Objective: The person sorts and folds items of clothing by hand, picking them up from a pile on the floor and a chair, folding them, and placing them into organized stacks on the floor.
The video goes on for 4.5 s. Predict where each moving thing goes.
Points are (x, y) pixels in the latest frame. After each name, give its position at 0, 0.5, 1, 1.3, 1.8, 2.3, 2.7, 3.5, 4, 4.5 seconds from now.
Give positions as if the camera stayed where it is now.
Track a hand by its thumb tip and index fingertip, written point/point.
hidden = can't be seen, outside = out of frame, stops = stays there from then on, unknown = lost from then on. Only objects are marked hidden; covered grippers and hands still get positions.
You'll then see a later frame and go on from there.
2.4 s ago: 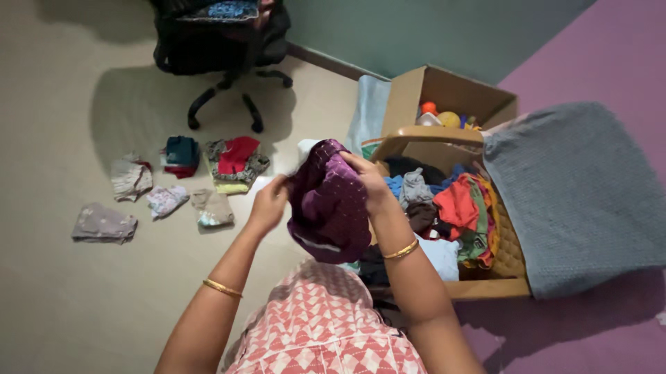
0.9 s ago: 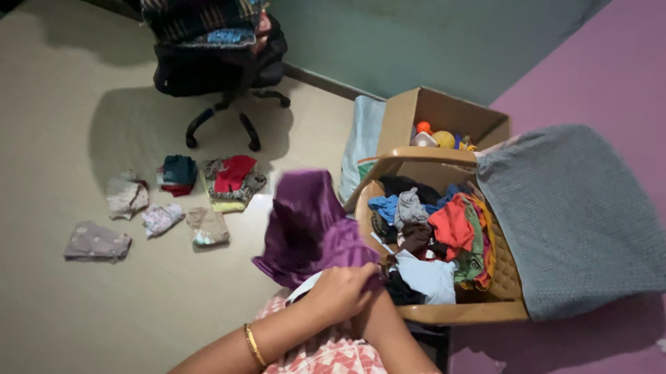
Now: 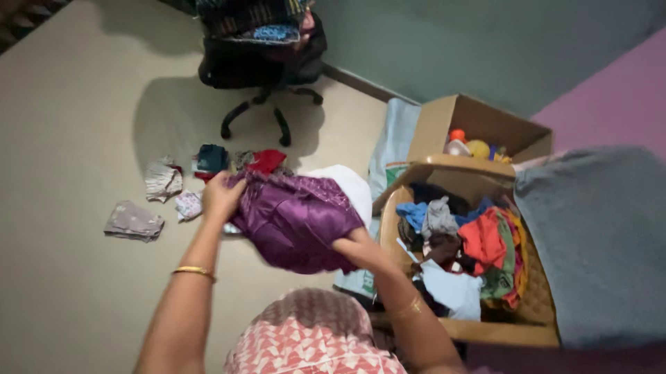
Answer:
purple satin dress: (297, 220) (350, 202) (288, 218) (299, 233) (295, 234) (286, 232) (285, 230) (295, 208) (293, 191) (281, 159)
left hand: (246, 179)/(235, 177) (288, 174)/(289, 150) (330, 207)/(334, 181) (287, 252)/(286, 231) (238, 222)/(227, 212) (207, 200)/(206, 189) (224, 217)/(228, 203) (245, 190)/(222, 146) (301, 125)/(274, 88) (181, 116)/(208, 103)
right hand: (332, 245)/(328, 212) (416, 201)/(430, 195) (344, 182)/(331, 181) (329, 186)/(321, 183) (355, 198)/(358, 189) (357, 195)/(355, 199) (355, 191)/(346, 192) (355, 178)/(369, 145) (289, 144)/(302, 74) (319, 128)/(303, 44)

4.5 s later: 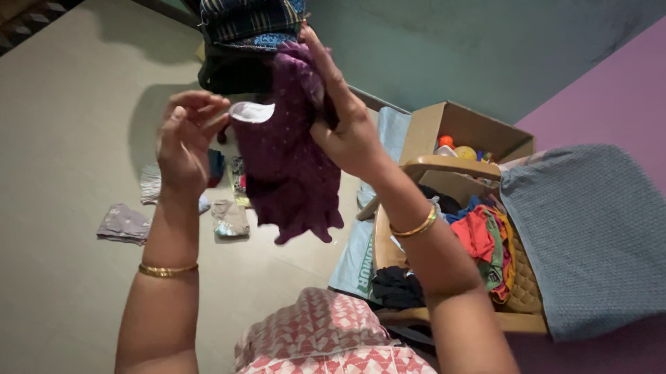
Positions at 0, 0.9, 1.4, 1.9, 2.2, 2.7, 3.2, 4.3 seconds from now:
purple satin dress: (291, 151) (288, 244) (279, 273) (270, 278) (267, 281) (223, 300) (189, 232) (180, 248)
left hand: (199, 111)/(223, 100) (304, 239)/(316, 227) (295, 270)/(306, 263) (290, 282)/(301, 281) (285, 277)/(296, 277) (185, 282)/(194, 284) (151, 311)/(146, 302) (218, 291)/(215, 285)
right hand: (325, 124)/(318, 46) (314, 182)/(311, 162) (305, 276)/(290, 235) (307, 281)/(289, 255) (293, 281)/(287, 266) (242, 287)/(238, 287) (197, 223)/(188, 225) (203, 219)/(214, 216)

